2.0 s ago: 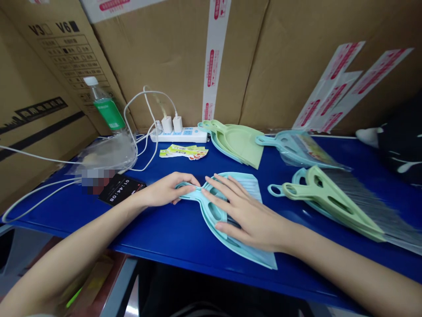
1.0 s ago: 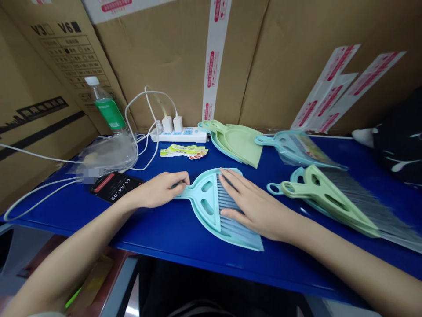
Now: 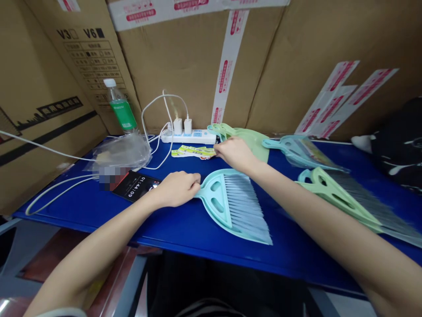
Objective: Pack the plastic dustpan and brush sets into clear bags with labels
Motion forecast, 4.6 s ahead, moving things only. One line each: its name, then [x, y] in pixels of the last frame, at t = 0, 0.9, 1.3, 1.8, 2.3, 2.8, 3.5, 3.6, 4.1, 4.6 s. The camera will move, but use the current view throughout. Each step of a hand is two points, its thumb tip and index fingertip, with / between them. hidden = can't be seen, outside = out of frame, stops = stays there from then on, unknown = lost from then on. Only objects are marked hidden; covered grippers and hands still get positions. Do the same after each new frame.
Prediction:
yellow-green paper label: [196, 151] [247, 197] [245, 200] stops
stack of green and blue brushes: [345, 199] [345, 199] [345, 199] [345, 199] [345, 199] [345, 199] [337, 191] [340, 191] [342, 190] [342, 181]
right hand: [218, 152]/[217, 156] [251, 209]/[241, 212] [243, 214]/[229, 182] [242, 217]/[231, 183] [244, 216]/[232, 184] [243, 212]/[232, 181] [304, 189]/[283, 186] [303, 186]/[288, 189] [298, 174]/[283, 175] [265, 182]/[256, 168]

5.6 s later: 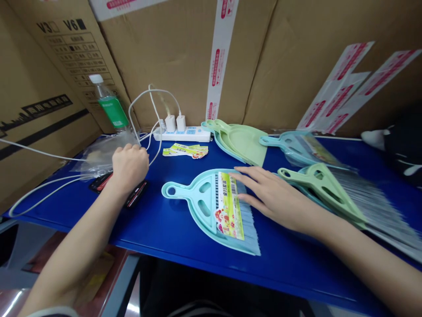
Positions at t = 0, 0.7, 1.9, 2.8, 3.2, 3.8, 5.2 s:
light blue dustpan and brush set: [219, 210] [221, 215] [234, 221] [230, 221] [222, 228] [222, 220] [220, 217]
yellow-green paper label: [229, 207] [233, 213] [249, 221] [244, 222] [234, 231] [234, 223] [230, 219]
clear plastic bag: [115, 155] [145, 159] [154, 191] [162, 192] [169, 193] [175, 199] [180, 202]
left hand: [148, 156]/[145, 162] [180, 177]/[189, 175] [178, 179]/[180, 183] [175, 178]/[168, 186] [184, 183]/[172, 191] [188, 185]/[176, 193] [162, 167]/[167, 167]
right hand: [236, 192]/[225, 177] [239, 175]/[227, 173] [266, 182]/[256, 189] [260, 183]/[252, 189] [250, 189]/[244, 195] [251, 183]/[246, 189] [249, 182]/[244, 189]

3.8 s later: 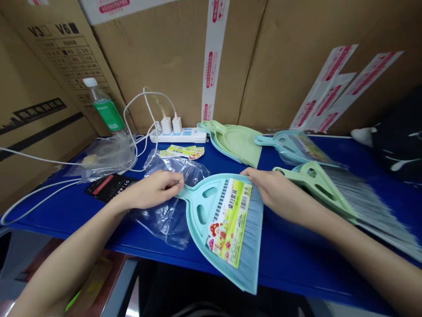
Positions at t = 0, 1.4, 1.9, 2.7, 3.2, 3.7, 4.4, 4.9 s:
light blue dustpan and brush set: [219, 220] [216, 218] [214, 217] [214, 214] [209, 203] [207, 202] [205, 201] [203, 198]
yellow-green paper label: [231, 223] [226, 219] [224, 218] [223, 215] [219, 206] [216, 204] [214, 204] [210, 203]
clear plastic bag: [171, 201] [177, 203] [182, 209] [186, 211] [189, 205] [193, 205] [195, 206] [198, 207]
left hand: [185, 187]/[173, 195] [158, 170]/[164, 169] [170, 177]/[167, 171] [172, 179]/[169, 172] [171, 173]/[169, 171] [165, 172]/[167, 169] [163, 172]/[166, 168] [160, 169]/[163, 167]
right hand: [246, 183]/[242, 189] [244, 182]/[239, 189] [242, 178]/[239, 184] [235, 176]/[232, 179] [233, 185]/[223, 173] [232, 184]/[224, 173] [231, 194]/[219, 175] [234, 197]/[220, 178]

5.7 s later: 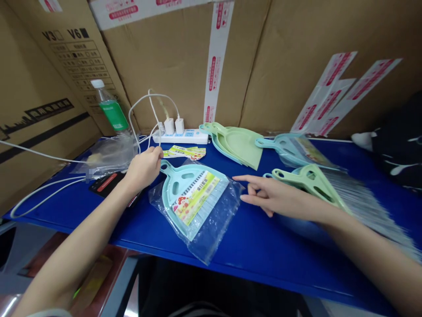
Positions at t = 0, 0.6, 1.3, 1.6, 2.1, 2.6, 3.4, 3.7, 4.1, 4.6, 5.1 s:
light blue dustpan and brush set: [192, 192] [193, 188] [194, 185] [202, 184] [204, 185] [215, 186] stops
yellow-green paper label: [196, 197] [203, 191] [204, 188] [208, 190] [210, 191] [216, 194] stops
clear plastic bag: [196, 208] [199, 206] [199, 205] [205, 206] [208, 206] [216, 202] [217, 201] [216, 202] [217, 202] [215, 201] [216, 193]
left hand: [156, 159]/[161, 159] [205, 239]/[212, 225] [206, 220]/[198, 219] [199, 222]/[202, 223] [195, 223]/[211, 217] [194, 213]/[208, 219] [193, 211]/[193, 221] [190, 215]/[190, 222] [177, 249]/[200, 233] [189, 219]/[189, 226] [189, 199]/[186, 205]
right hand: [237, 197]/[226, 180] [237, 190]/[228, 184] [242, 202]/[232, 190] [250, 213]/[245, 204] [235, 194]/[241, 190] [247, 217]/[252, 213] [231, 216]/[239, 210] [231, 217]/[235, 210] [232, 217]/[232, 213] [233, 214]/[238, 224] [231, 225]/[236, 223]

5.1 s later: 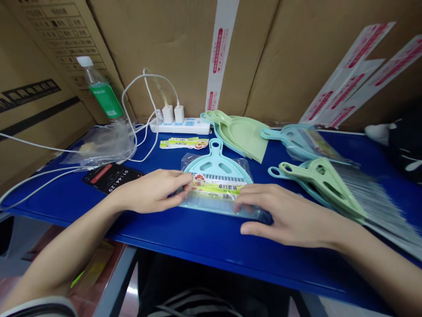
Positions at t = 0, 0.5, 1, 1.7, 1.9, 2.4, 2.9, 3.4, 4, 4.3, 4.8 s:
left hand: [188, 193]/[184, 200] [191, 204]/[186, 201] [192, 193]/[185, 198] [186, 191]/[189, 193] [183, 190]/[191, 191] [179, 186]/[189, 182] [180, 185]/[187, 182] [179, 187]/[182, 188] stops
right hand: [233, 223]/[237, 219] [238, 205]/[244, 216] [237, 202]/[233, 198] [242, 198]/[233, 195] [244, 199]/[235, 198] [254, 199]/[238, 193] [254, 198]/[237, 193] [253, 196]/[238, 189] [247, 196]/[235, 185] [251, 198]/[234, 191] [250, 198]/[230, 190]

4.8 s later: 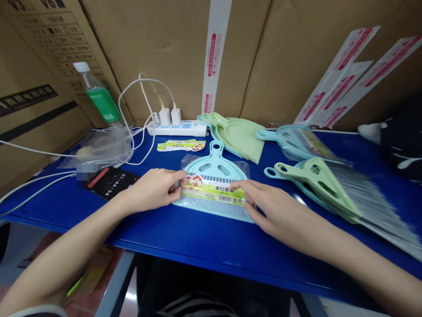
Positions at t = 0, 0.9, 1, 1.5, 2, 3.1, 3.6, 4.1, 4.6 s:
right hand: [247, 200]/[227, 192] [246, 199]/[230, 198] [245, 198]/[234, 200] [241, 201]/[233, 200] [245, 208]/[239, 202] [240, 219]/[241, 213] [242, 212]/[252, 218] [240, 213]/[262, 212] [240, 206]/[265, 205]

